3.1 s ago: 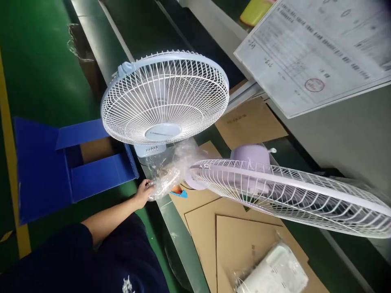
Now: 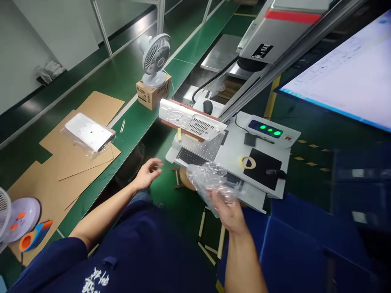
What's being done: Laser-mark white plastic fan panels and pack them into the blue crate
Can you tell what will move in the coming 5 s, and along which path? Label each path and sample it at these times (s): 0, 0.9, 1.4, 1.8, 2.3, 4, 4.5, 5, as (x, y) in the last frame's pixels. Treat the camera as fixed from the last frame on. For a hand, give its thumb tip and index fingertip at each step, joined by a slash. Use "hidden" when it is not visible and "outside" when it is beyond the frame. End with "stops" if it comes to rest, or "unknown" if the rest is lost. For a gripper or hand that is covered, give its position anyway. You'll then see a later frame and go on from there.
clear plastic bag: (211, 183) (221, 179) (181, 193) (180, 205) (188, 204) (191, 162) (194, 161) (196, 160)
left hand: (160, 173)/(162, 163) (217, 155)/(217, 153) (160, 186)/(160, 187) (169, 196)/(172, 189) (181, 184)/(178, 183) (166, 118)/(156, 110) (170, 118)/(165, 114) (169, 117)/(165, 113)
right hand: (212, 191)/(205, 190) (266, 193)/(270, 198) (178, 201)/(174, 208) (187, 213)/(188, 210) (196, 210)/(196, 211) (208, 146)/(207, 151) (211, 138)/(211, 144) (213, 139)/(214, 144)

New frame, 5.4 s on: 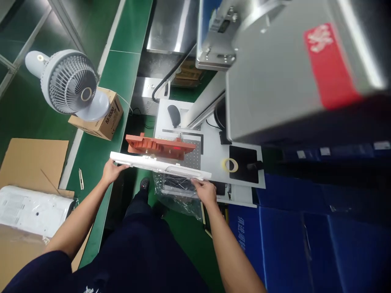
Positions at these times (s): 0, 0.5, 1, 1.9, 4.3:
clear plastic bag: (178, 194) (200, 231) (234, 260) outside (112, 256)
white plastic fan panel: (161, 166) (204, 247) (207, 279) (230, 292) outside
left hand: (129, 164)/(121, 159) (161, 269)/(169, 239) outside/(157, 248) (185, 270)/(189, 241) outside
right hand: (191, 178)/(191, 179) (228, 225)/(222, 223) (272, 255)/(264, 248) (274, 251)/(261, 243) outside

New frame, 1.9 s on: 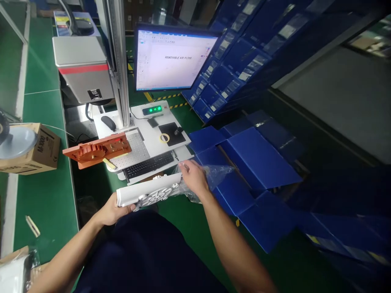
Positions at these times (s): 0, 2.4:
clear plastic bag: (205, 179) (84, 252)
white plastic fan panel: (153, 190) (73, 278)
left hand: (135, 206)/(140, 193) outside
right hand: (181, 164)/(179, 167) outside

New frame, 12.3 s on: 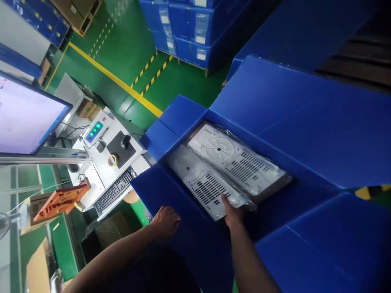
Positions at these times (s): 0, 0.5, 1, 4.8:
white plastic fan panel: hidden hidden outside (8, 238)
left hand: (178, 224)/(181, 222) (173, 237)/(179, 237) outside outside/(32, 276)

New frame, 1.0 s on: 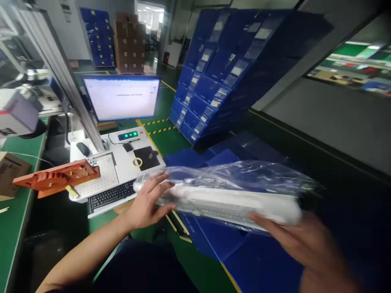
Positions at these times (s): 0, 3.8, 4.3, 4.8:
white plastic fan panel: (220, 200) (109, 161) (158, 173) (116, 223)
clear plastic bag: (229, 186) hidden (139, 243) (173, 204)
left hand: (173, 209)/(174, 187) (39, 245)/(52, 228) (96, 244)/(80, 227) (100, 261)/(68, 253)

